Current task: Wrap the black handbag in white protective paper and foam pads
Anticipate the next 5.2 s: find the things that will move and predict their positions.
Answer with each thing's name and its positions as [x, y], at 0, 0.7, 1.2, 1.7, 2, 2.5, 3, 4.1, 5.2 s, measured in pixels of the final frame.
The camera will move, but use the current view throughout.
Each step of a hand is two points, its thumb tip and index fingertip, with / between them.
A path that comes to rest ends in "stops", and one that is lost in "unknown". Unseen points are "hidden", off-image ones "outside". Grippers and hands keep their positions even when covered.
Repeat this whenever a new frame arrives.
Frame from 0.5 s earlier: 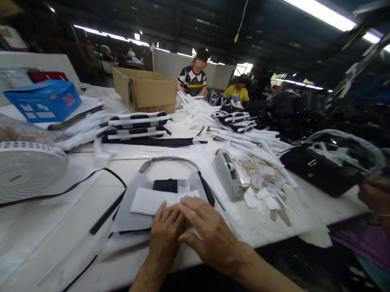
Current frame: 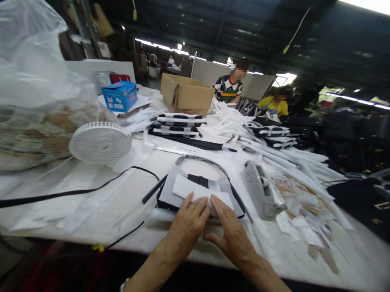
left hand: [206, 215]/[212, 206] [172, 212]/[184, 191] [175, 208]/[182, 202] [173, 210]/[179, 196] [169, 214]/[183, 203] [176, 205]/[178, 203] [171, 202]/[173, 206] [174, 215]/[181, 209] [174, 209]/[181, 201]
right hand: [209, 228]/[212, 200] [194, 216]/[192, 186] [195, 210]/[182, 197] [195, 209]/[183, 196] [193, 212]/[182, 198] [185, 215]/[186, 191] [186, 207]/[183, 198] [187, 205]/[182, 201] [214, 203]/[220, 189]

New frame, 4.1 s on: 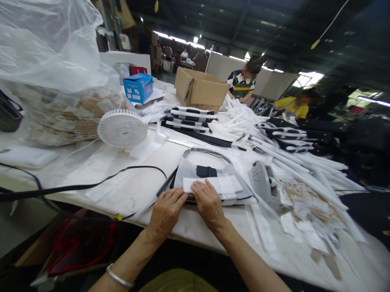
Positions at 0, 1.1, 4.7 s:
left hand: [182, 199]/[189, 195] [182, 194]/[189, 188] [183, 195]/[195, 189]
right hand: [195, 192]/[190, 188] [219, 195]/[226, 184] [197, 195]/[197, 187]

